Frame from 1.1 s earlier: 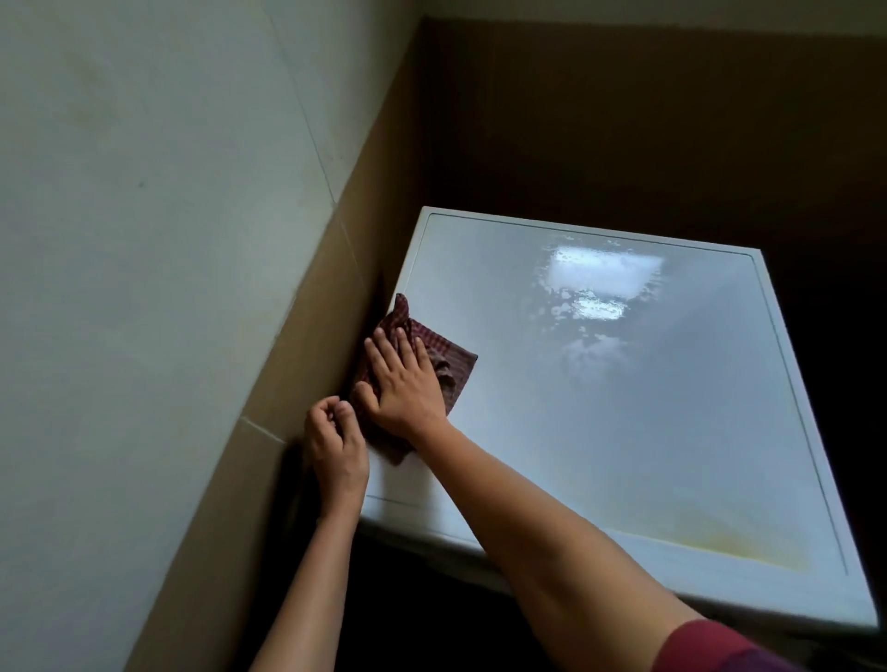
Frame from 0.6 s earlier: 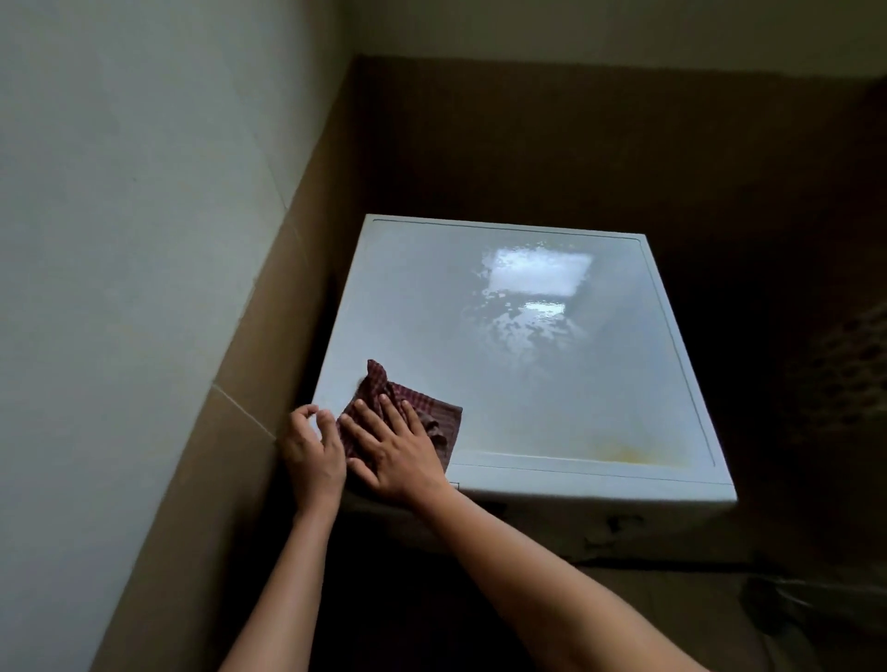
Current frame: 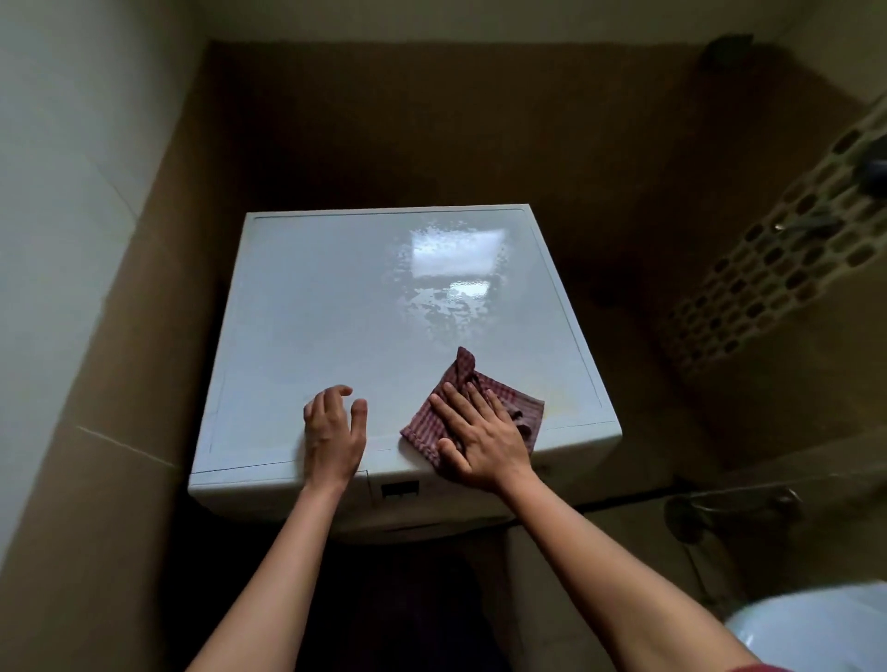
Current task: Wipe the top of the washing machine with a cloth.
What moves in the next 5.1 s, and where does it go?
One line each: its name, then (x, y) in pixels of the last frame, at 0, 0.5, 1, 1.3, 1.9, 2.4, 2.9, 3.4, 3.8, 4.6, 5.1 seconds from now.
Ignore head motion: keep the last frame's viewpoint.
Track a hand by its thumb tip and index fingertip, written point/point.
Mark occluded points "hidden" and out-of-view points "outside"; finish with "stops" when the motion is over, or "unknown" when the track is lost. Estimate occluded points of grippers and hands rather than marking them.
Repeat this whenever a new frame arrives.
red checkered cloth: (471, 413) (577, 406) (450, 443) (368, 446) (368, 442) (433, 434) (439, 431) (434, 430) (426, 419) (469, 381) (688, 526)
left hand: (357, 402)/(347, 396) (370, 406)/(360, 399) (305, 419)/(296, 411) (276, 439)/(267, 431) (303, 455)/(277, 441) (397, 426)/(367, 416) (386, 423)/(377, 428) (398, 422)/(384, 434) (380, 400)/(378, 403) (411, 353)/(418, 353) (661, 491)/(641, 475)
right hand: (443, 441)/(439, 400) (569, 404)/(579, 371) (411, 441)/(442, 421) (315, 465)/(346, 435) (355, 495)/(319, 462) (446, 438)/(419, 394) (492, 379)/(493, 383) (465, 421)/(494, 424) (477, 393)/(492, 398) (518, 379)/(528, 386) (730, 523)/(718, 509)

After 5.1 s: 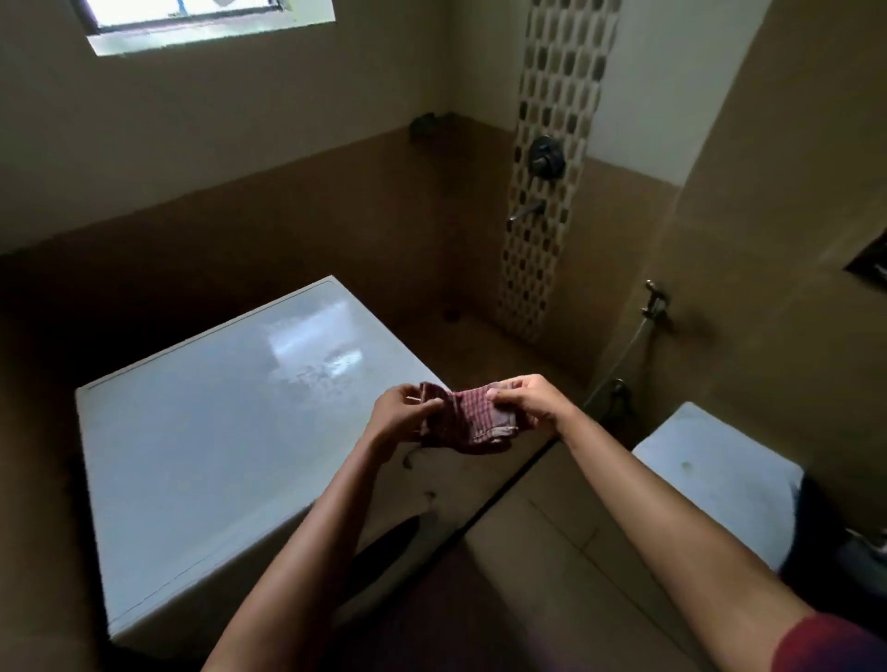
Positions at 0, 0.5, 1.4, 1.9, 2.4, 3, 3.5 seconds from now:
red checkered cloth: (470, 416) (852, 564) outside outside outside outside outside
left hand: (440, 403)/(434, 403) (879, 557)/(870, 548) outside outside outside outside outside
right hand: (487, 400)/(485, 398) (842, 502)/(819, 512) outside outside outside outside outside

